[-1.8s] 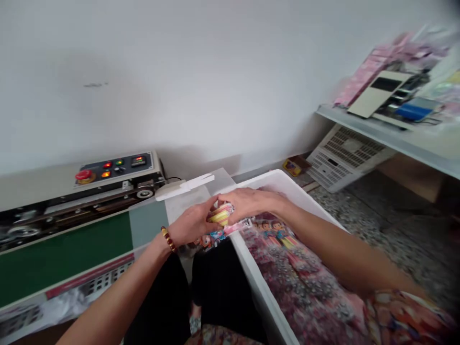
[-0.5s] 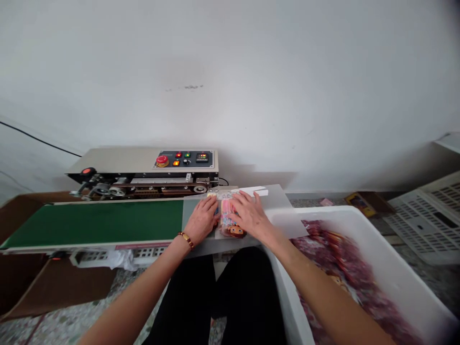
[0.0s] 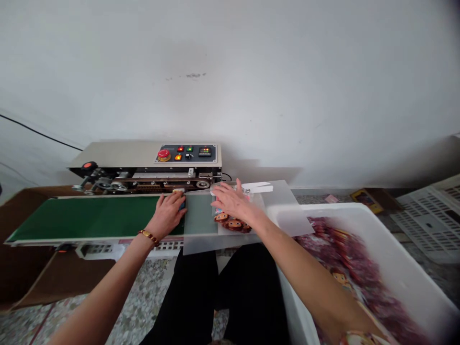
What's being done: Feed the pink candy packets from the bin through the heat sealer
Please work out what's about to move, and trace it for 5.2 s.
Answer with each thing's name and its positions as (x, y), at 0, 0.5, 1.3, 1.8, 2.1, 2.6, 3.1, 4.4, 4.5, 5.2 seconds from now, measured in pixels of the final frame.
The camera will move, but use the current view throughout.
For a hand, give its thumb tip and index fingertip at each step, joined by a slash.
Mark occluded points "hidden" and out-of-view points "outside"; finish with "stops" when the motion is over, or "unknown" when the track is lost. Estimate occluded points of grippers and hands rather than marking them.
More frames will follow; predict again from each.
yellow candy packet: (176, 198) (116, 206) hidden hidden hidden hidden hidden hidden hidden hidden
pink candy packet: (220, 206) (211, 206) (124, 209) (124, 209) hidden hidden hidden hidden hidden hidden
pink and yellow candy packet: hidden (229, 210) (210, 209) (148, 208) (148, 208) hidden hidden hidden hidden hidden
pink candy packet: hidden hidden (226, 212) (213, 211) (207, 208) (62, 204) hidden hidden hidden hidden
pink candy packet: hidden hidden hidden (224, 216) (223, 215) (157, 206) (157, 206) hidden hidden hidden
pink candy packet: hidden hidden hidden hidden hidden (213, 204) (216, 210) (155, 203) (155, 203) hidden
pink candy packet: hidden hidden hidden hidden hidden hidden hidden (215, 210) (217, 209) (66, 207)
pink candy packet: hidden hidden hidden hidden hidden hidden hidden (238, 217) (238, 216) (145, 206)
left hand: (186, 205)/(189, 198) (212, 211)/(215, 199) (212, 209)/(215, 196) (213, 209)/(218, 199) (209, 207)/(212, 194) (194, 204)/(200, 195) (217, 215)/(219, 202) (208, 208)/(212, 198) (215, 211)/(219, 199) (212, 210)/(216, 201)
right hand: (215, 199)/(212, 195) (233, 202)/(228, 198) (232, 204)/(227, 199) (225, 201)/(219, 197) (229, 209)/(225, 202) (219, 201)/(213, 194) (225, 205)/(219, 201) (220, 202)/(213, 198) (229, 202)/(223, 198) (237, 200)/(230, 196)

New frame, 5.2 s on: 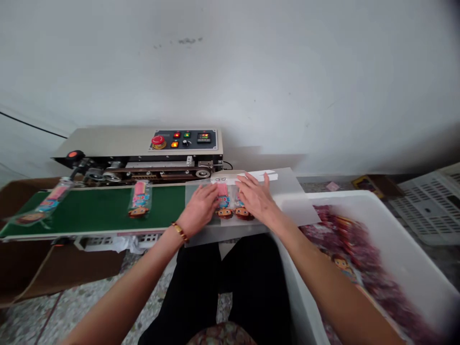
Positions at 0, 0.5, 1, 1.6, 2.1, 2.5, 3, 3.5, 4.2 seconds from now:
pink candy packet: (224, 200) (204, 198) (151, 203) (146, 213) (209, 225) (230, 248) (225, 215) (218, 193) (157, 198)
pink and yellow candy packet: (241, 202) (233, 198) (232, 198) (234, 199) (236, 201) (240, 204) (240, 204) (240, 204) (219, 198)
left hand: (214, 201)/(217, 191) (203, 202)/(208, 188) (156, 207)/(154, 196) (145, 232)/(148, 215) (208, 217)/(205, 207) (231, 222)/(227, 227) (220, 189)/(218, 196) (220, 203)/(221, 188) (189, 197)/(190, 189)
right hand: (240, 190)/(232, 185) (237, 197)/(230, 189) (236, 197)/(229, 188) (211, 199)/(208, 193) (221, 207)/(220, 210) (236, 225)/(235, 220) (225, 189)/(226, 192) (229, 178)/(226, 173) (220, 189)/(215, 185)

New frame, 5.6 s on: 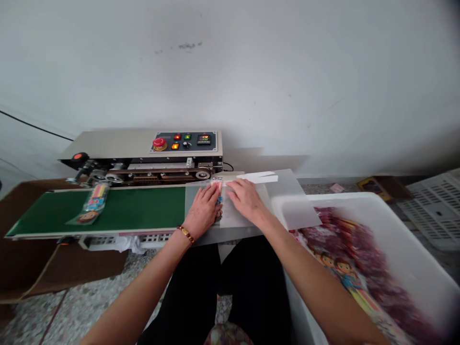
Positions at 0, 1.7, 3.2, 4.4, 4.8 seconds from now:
pink candy packet with red cartoon: hidden hidden hidden (239, 198) (224, 199)
pink candy packet with red cartoon: hidden hidden hidden (266, 211) (240, 200)
left hand: (218, 205)/(221, 190) (221, 246)/(235, 236) (222, 245)/(231, 235) (234, 199)/(229, 194) (216, 197)/(212, 184)
right hand: (230, 190)/(224, 187) (326, 260)/(323, 253) unknown

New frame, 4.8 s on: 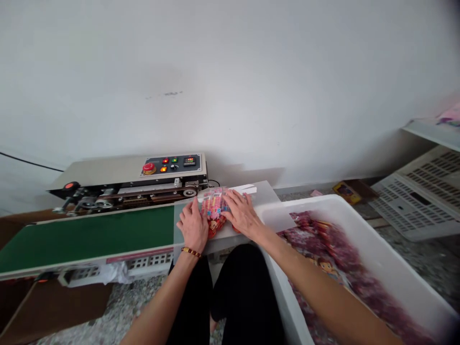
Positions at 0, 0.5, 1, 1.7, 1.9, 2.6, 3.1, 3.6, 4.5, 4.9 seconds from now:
pink candy packet with red cartoon: (209, 213) (201, 211) (198, 211) (123, 226) (123, 226) hidden hidden hidden hidden hidden
pink candy packet with red cartoon: (221, 211) (215, 216) (217, 220) (206, 219) (201, 218) outside hidden hidden hidden hidden
pink candy packet with red cartoon: hidden hidden hidden hidden (216, 217) (159, 214) (100, 229) (100, 229) hidden hidden
pink candy packet with red cartoon: hidden hidden hidden hidden hidden (198, 217) (193, 217) (129, 224) (129, 224) hidden
pink candy packet with red cartoon: hidden hidden hidden hidden hidden (209, 218) (210, 215) (200, 218) (104, 229) (104, 229)
pink candy packet with red cartoon: hidden hidden hidden hidden hidden hidden hidden (221, 217) (199, 218) (152, 221)
pink candy packet with red cartoon: hidden hidden hidden hidden hidden hidden hidden hidden (223, 214) (202, 216)
left hand: (203, 211)/(198, 200) (202, 216)/(209, 206) (200, 213)/(204, 201) (201, 215)/(205, 208) (203, 215)/(208, 206) (178, 213)/(183, 206) (194, 217)/(196, 207) (202, 218)/(209, 206) (201, 215)/(204, 203) (184, 216)/(188, 207)
right hand: (224, 211)/(220, 197) (232, 211)/(226, 202) (220, 210)/(216, 205) (215, 215)/(211, 207) (219, 214)/(216, 209) (204, 213)/(198, 206) (217, 213)/(212, 206) (215, 209)/(209, 206) (228, 211)/(223, 206) (206, 213)/(200, 207)

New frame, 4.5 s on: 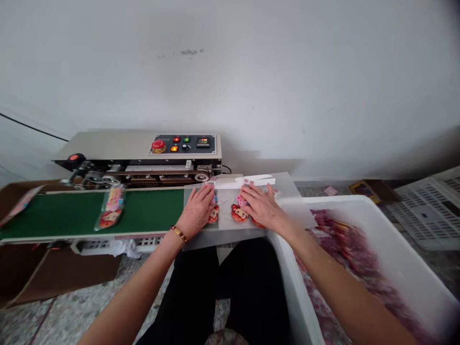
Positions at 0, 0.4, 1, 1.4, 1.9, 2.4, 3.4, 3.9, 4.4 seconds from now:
pink candy packet with red cartoon: (213, 206) (162, 203) (88, 207) (88, 207) hidden hidden hidden hidden hidden
pink candy packet with red cartoon: (241, 205) (217, 205) (189, 204) (132, 205) hidden hidden hidden hidden hidden
pink candy packet with red cartoon: (267, 198) (267, 198) (237, 207) (227, 205) (194, 209) hidden hidden hidden hidden
pink candy packet with red cartoon: hidden hidden hidden hidden hidden hidden hidden (352, 284) (305, 241)
left hand: (214, 202)/(217, 190) (195, 201)/(200, 193) (190, 205)/(194, 194) (224, 204)/(229, 193) (187, 204)/(191, 191) (220, 239)/(235, 224) (290, 274)/(303, 270) (328, 292)/(336, 261) (297, 234)/(291, 225)
right hand: (243, 201)/(237, 195) (220, 201)/(212, 194) (233, 202)/(229, 194) (254, 205)/(246, 196) (342, 264)/(334, 250) (320, 302)/(311, 268) (323, 274)/(310, 259) (351, 278)/(355, 291) (316, 215)/(312, 218)

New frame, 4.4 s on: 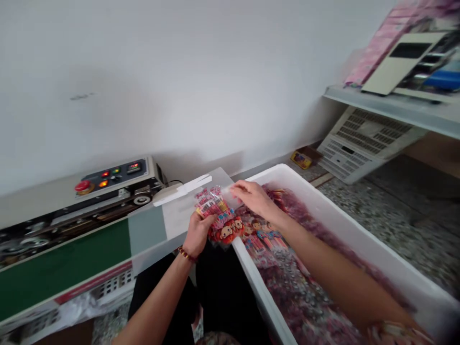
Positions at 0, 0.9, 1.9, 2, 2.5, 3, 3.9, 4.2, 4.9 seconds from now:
pink candy packet with red cartoon: (213, 217) (168, 214) (148, 222) (144, 225) (74, 253) (74, 253) hidden hidden hidden
pink candy packet with red cartoon: (223, 218) (174, 206) (169, 210) (169, 210) (155, 215) (131, 231) outside outside hidden
pink candy packet with red cartoon: hidden hidden hidden hidden hidden (171, 214) (132, 230) (76, 249) hidden
pink candy packet with red cartoon: hidden hidden hidden hidden hidden hidden (162, 213) (151, 217) outside
left hand: (220, 214)/(219, 209) (170, 212)/(169, 203) (155, 221)/(157, 209) (150, 224)/(153, 212) (151, 221)/(155, 211) (132, 231)/(135, 218) (135, 228)/(139, 216) (162, 217)/(168, 205) (131, 225)/(135, 215)
right hand: (225, 193)/(227, 197) (188, 194)/(189, 181) (180, 205)/(178, 201) (180, 205)/(177, 201) (167, 207)/(162, 205) (170, 212)/(167, 210) (169, 213)/(167, 213) (171, 209)/(167, 209) (161, 212)/(158, 211)

